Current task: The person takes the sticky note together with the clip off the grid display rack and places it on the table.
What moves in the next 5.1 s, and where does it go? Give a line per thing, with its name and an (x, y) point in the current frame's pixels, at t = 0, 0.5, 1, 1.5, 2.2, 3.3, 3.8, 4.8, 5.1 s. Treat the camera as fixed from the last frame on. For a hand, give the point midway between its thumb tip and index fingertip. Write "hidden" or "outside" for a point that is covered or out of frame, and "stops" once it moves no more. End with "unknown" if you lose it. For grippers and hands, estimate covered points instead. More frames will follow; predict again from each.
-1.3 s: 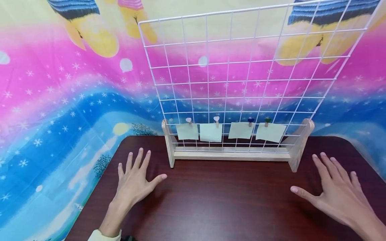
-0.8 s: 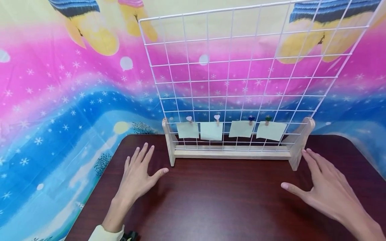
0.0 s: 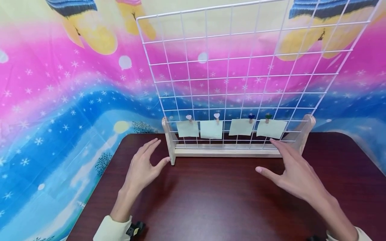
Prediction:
pale green sticky note: (188, 129) (188, 129) (188, 129) (188, 129) (188, 129) (188, 129) (188, 129) (187, 133) (186, 138)
small wooden clip with pale heart: (189, 118) (189, 118) (189, 118) (189, 118) (189, 118) (190, 119) (190, 120) (186, 118) (181, 122)
left hand: (166, 150) (172, 143) (178, 135) (182, 127) (187, 121) (194, 119) (193, 119) (186, 115) (181, 120)
right hand: (267, 153) (249, 147) (232, 145) (218, 144) (206, 142) (200, 137) (197, 136) (197, 140) (197, 146)

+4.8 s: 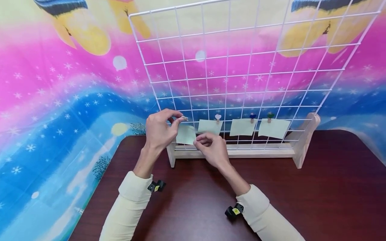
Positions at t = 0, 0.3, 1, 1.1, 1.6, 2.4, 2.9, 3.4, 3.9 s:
pale green sticky note: (186, 135) (185, 141) (202, 152) (205, 153) (216, 158) (237, 164) (242, 167) (249, 175) (249, 187)
small wooden clip with pale heart: (185, 119) (180, 123) (177, 141) (175, 144) (171, 156) (171, 171) (169, 179) (169, 186) (170, 193)
left hand: (185, 116) (179, 121) (175, 139) (175, 141) (171, 154) (171, 170) (170, 178) (169, 185) (170, 192)
right hand: (197, 142) (197, 148) (214, 159) (217, 160) (229, 165) (249, 171) (255, 174) (261, 181) (263, 192)

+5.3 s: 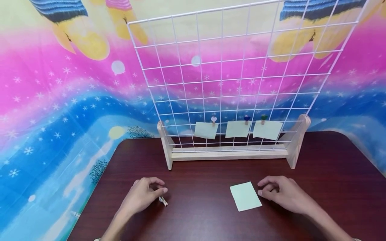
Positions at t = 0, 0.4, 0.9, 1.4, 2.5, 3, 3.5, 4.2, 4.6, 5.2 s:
pale green sticky note: (206, 131) (206, 131) (206, 131) (206, 131) (206, 131) (206, 131) (206, 131) (212, 133) (212, 134) (213, 141)
left hand: (167, 190) (170, 180) (178, 168) (185, 155) (211, 126) (217, 121) (219, 120) (219, 120) (218, 117) (215, 121)
right hand: (261, 191) (252, 176) (242, 162) (232, 151) (219, 141) (216, 140) (214, 139) (213, 139) (216, 142) (223, 151)

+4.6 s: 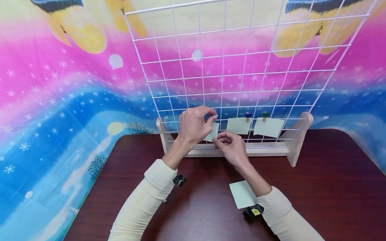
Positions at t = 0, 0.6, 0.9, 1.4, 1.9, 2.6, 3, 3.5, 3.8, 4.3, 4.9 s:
pale green sticky note: (212, 133) (214, 140) (217, 143) (222, 148) (230, 155) (242, 163) (248, 167) (257, 173) (264, 175) (268, 182) (269, 189)
small wooden clip with pale heart: (215, 117) (213, 120) (212, 124) (207, 130) (201, 138) (187, 150) (181, 158) (172, 165) (169, 172) (162, 184) (152, 196)
left hand: (218, 114) (216, 118) (214, 122) (210, 128) (202, 136) (189, 148) (180, 156) (172, 164) (169, 170) (162, 183) (153, 194)
right hand: (216, 140) (223, 148) (228, 152) (234, 158) (241, 163) (252, 172) (259, 177) (269, 183) (277, 185) (283, 192) (285, 198)

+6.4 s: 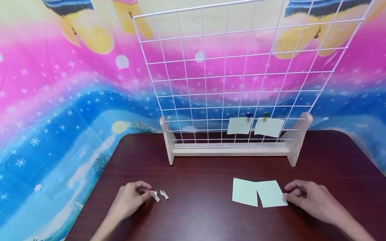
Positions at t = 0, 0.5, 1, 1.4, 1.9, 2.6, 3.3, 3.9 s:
left hand: (154, 193) (159, 180) (168, 171) (175, 165) (186, 156) (205, 142) (228, 129) (246, 121)
right hand: (286, 193) (276, 178) (264, 164) (263, 157) (259, 148) (255, 138) (251, 135) (249, 135)

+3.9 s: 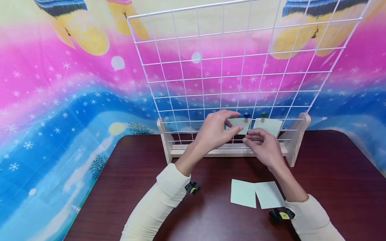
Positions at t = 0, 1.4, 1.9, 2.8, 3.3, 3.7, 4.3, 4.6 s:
pale green sticky note: (240, 125) (240, 125) (249, 130) (248, 129) (248, 127) (248, 127) (246, 134) (243, 137)
small wooden clip with dark blue heart: (247, 118) (247, 117) (246, 117) hidden hidden (244, 117) (242, 121) (241, 124)
left hand: (244, 121) (252, 118) (253, 118) (251, 117) (251, 116) (252, 115) (250, 118) (243, 119)
right hand: (248, 135) (250, 134) (250, 134) (247, 135) (248, 133) (249, 132) (255, 138) (257, 142)

